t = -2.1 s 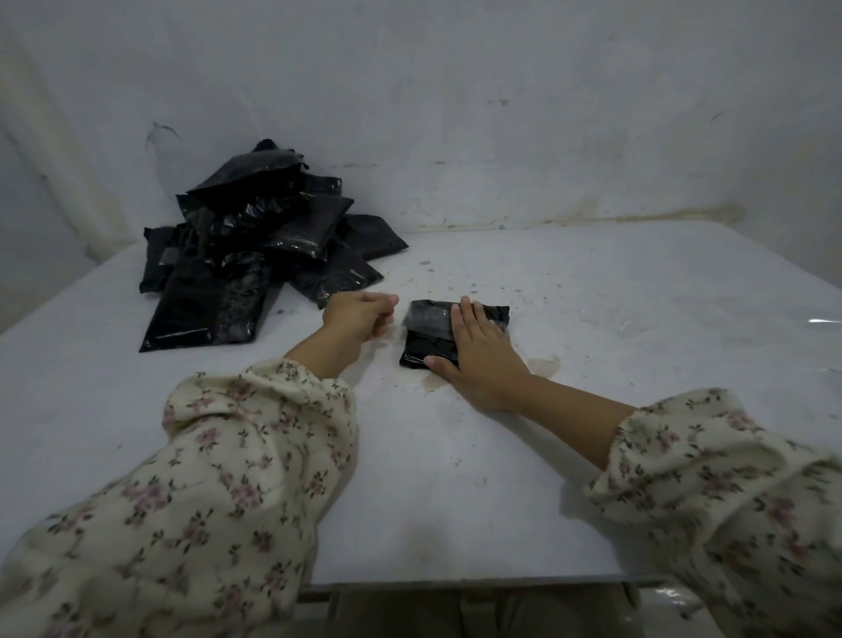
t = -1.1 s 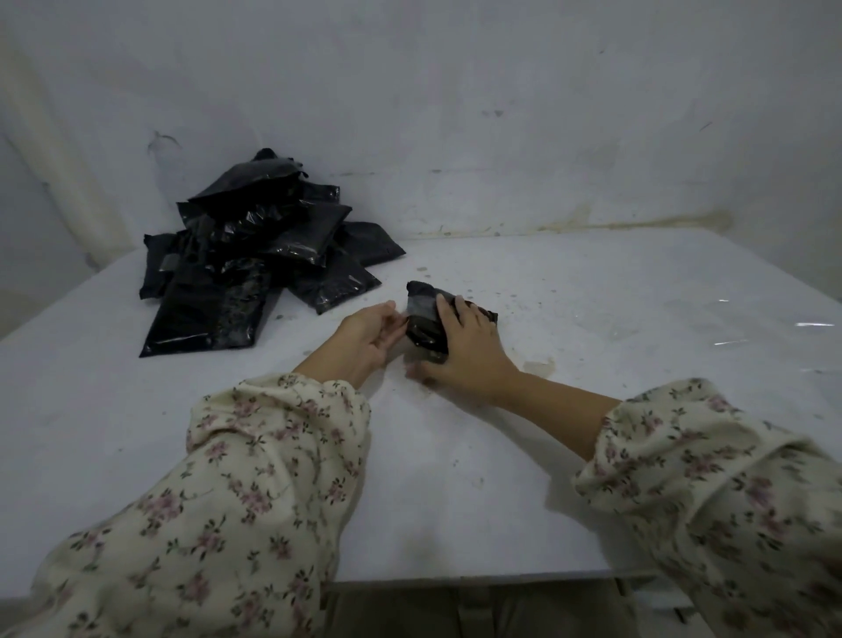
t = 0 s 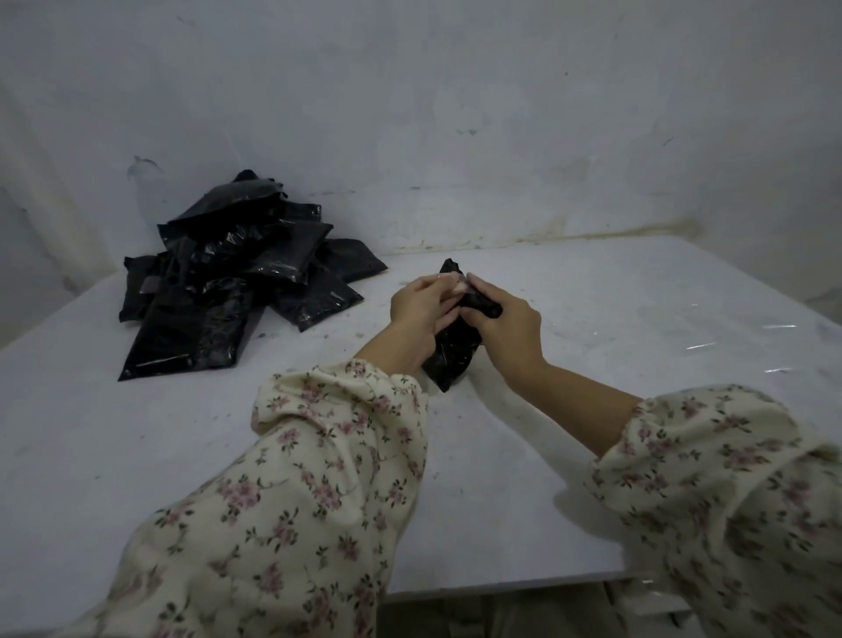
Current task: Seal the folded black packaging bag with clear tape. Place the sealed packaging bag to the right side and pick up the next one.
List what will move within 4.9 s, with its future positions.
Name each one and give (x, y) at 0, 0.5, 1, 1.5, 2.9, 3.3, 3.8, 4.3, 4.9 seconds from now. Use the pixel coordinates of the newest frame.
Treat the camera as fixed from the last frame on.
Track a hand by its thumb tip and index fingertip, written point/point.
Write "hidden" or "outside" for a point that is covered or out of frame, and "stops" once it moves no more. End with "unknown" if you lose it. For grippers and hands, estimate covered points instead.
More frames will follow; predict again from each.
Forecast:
small black packaging bag: (458, 329) (457, 330) (455, 331) (451, 328) (401, 316) (402, 289) (454, 259) stops
clear tape strip: (459, 287) (454, 298) (461, 304) (454, 303) (405, 312) (398, 287) (453, 253) stops
left hand: (457, 282)/(456, 281) (452, 292)/(419, 295) (449, 300)/(412, 304) (411, 333)/(440, 316) (373, 301)/(380, 307) (366, 277)/(380, 286) (351, 259)/(360, 254) (292, 240)/(280, 203) (220, 206)/(215, 191)
right hand: (464, 309)/(469, 275) (468, 309)/(468, 285) (464, 315)/(469, 291) (461, 301)/(458, 298) (440, 294)/(436, 290) (404, 302)/(410, 303) (460, 261)/(465, 261) (390, 257)/(401, 262) (275, 216)/(275, 221)

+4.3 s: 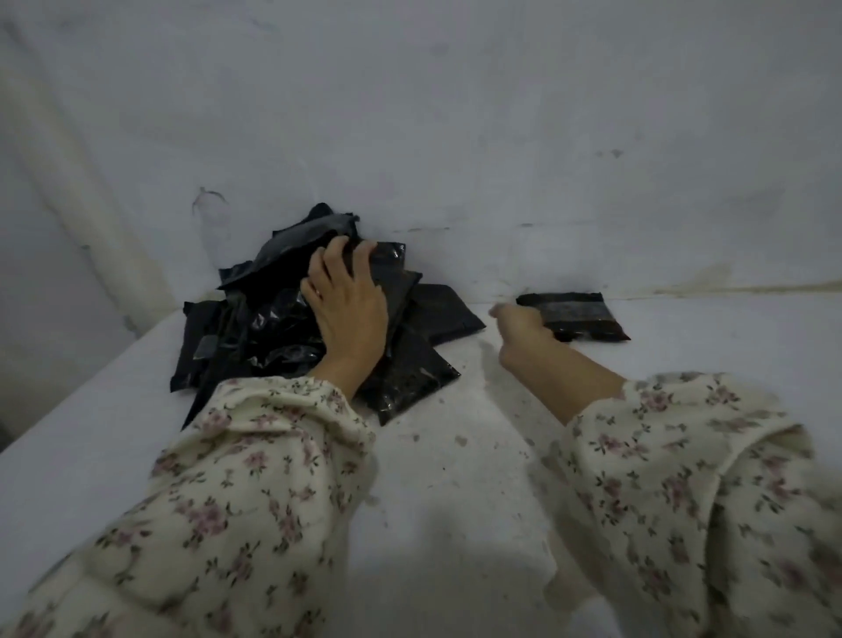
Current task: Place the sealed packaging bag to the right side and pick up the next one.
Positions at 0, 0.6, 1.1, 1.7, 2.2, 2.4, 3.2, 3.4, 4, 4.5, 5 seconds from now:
larger black packaging bag: (292, 251) (308, 249) (399, 269) (567, 473) (561, 464) (577, 470) (589, 552) (590, 553) (589, 556) (582, 531) (597, 423)
left hand: (374, 297)/(363, 253) (290, 257)/(285, 238) (346, 242)/(338, 240) (523, 422)/(456, 337) (533, 436)/(524, 424) (556, 454)/(557, 442) (515, 514)/(561, 515) (514, 504)/(537, 503) (509, 510)/(551, 514) (528, 507)/(522, 475) (618, 384)/(575, 386)
right hand: (493, 317)/(504, 321) (357, 273)/(355, 275) (438, 288)/(474, 280) (597, 451)/(582, 430) (628, 436)/(617, 430) (617, 493)/(600, 460) (664, 526)/(622, 528) (659, 520)/(624, 512) (641, 533)/(602, 527) (620, 511)/(612, 444) (621, 353)/(589, 361)

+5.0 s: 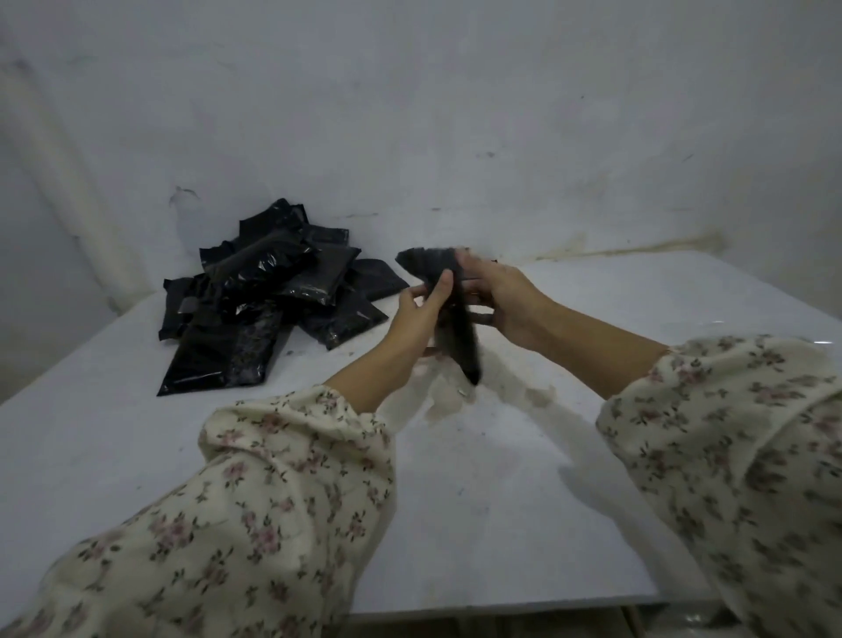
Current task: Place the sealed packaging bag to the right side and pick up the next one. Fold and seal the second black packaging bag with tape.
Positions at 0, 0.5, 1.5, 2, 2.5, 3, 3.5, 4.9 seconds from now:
larger black packaging bag: (451, 309) (456, 355) (459, 396) (459, 396) (462, 398) (466, 399) (516, 377) (478, 379)
left hand: (449, 274)/(438, 288) (431, 336)/(435, 333) (406, 381)/(420, 370) (404, 385)/(423, 376) (434, 386)/(439, 387) (480, 411)/(489, 364) (545, 387)/(554, 353) (507, 392)/(522, 358)
right hand: (450, 256)/(444, 272) (473, 334)/(476, 333) (507, 368)/(473, 366) (498, 379)/(467, 371) (497, 375)/(467, 366) (517, 394)/(496, 383) (588, 327)/(576, 326) (507, 297)/(506, 255)

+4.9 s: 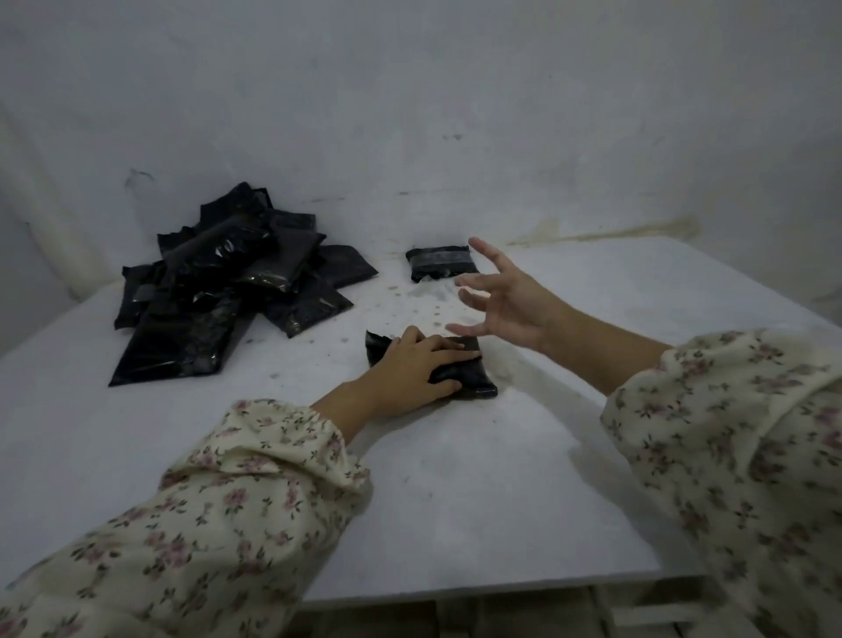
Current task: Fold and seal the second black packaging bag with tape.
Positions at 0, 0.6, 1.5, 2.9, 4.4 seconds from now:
clear tape strip: (445, 285) (430, 325) (412, 318) (387, 305) (377, 308)
left hand: (462, 379)/(479, 344) (413, 303)/(413, 320) (379, 305)/(377, 310) (407, 300)/(371, 298) (402, 309)/(345, 265)
right hand: (459, 282)/(461, 240) (446, 310)/(433, 268) (445, 319)/(436, 287) (425, 312)/(430, 259) (453, 349)/(437, 342)

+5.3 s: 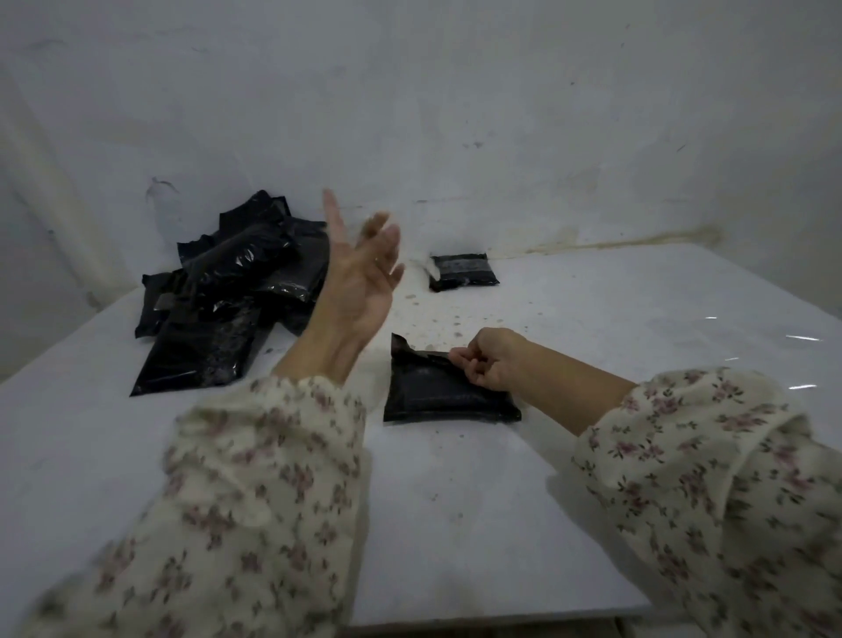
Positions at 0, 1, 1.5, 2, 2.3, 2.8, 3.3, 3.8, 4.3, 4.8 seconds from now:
clear tape strip: (410, 258) (415, 307) (413, 313) (406, 313) (401, 299) (388, 293) (414, 301) (414, 302) (404, 309) (405, 300)
left hand: (400, 231)/(348, 190) (420, 302)/(392, 299) (425, 303)/(394, 302) (425, 305)/(371, 301) (420, 295)/(352, 270) (405, 286)/(328, 251) (425, 325)/(370, 248) (427, 340)/(381, 251) (418, 341)/(355, 263) (418, 330)/(341, 248)
right hand: (475, 360)/(463, 353) (439, 336)/(440, 317) (434, 339)/(430, 320) (442, 347)/(437, 327) (445, 356)/(429, 328) (462, 331)/(454, 315) (451, 311)/(438, 337) (448, 342)/(445, 346) (445, 329)/(440, 335) (438, 330)/(439, 338)

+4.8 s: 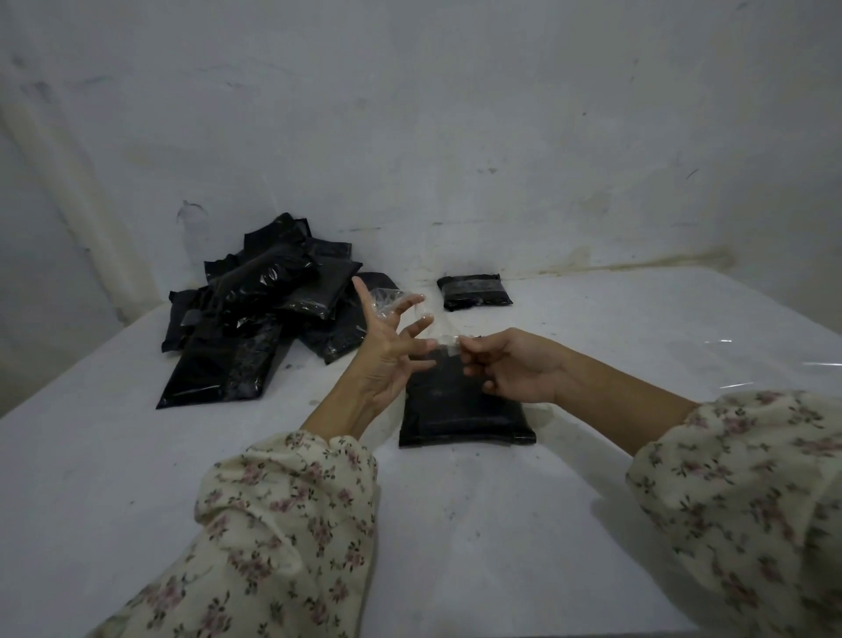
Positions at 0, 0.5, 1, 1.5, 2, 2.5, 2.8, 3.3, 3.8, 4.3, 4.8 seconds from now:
clear tape strip: (424, 320) (422, 325) (419, 330) (420, 334) (434, 339) (424, 367) (458, 390) (471, 390) (466, 374) (451, 383) (443, 385)
left hand: (435, 349)/(363, 270) (435, 356)/(367, 277) (428, 366)/(366, 281) (432, 358)/(362, 278) (397, 339)/(353, 275) (376, 319)/(349, 265) (422, 363)/(409, 269) (433, 371)/(439, 271) (417, 340)/(414, 332) (437, 333)/(444, 341) (432, 338)/(443, 348)
right hand: (455, 350)/(456, 357) (452, 356)/(452, 362) (454, 349)/(447, 353) (449, 346)/(453, 357) (462, 346)/(462, 356) (491, 344)/(498, 373) (457, 337)/(453, 363) (447, 362)/(453, 373) (462, 330)/(454, 333) (453, 340)/(444, 345) (464, 328)/(449, 357)

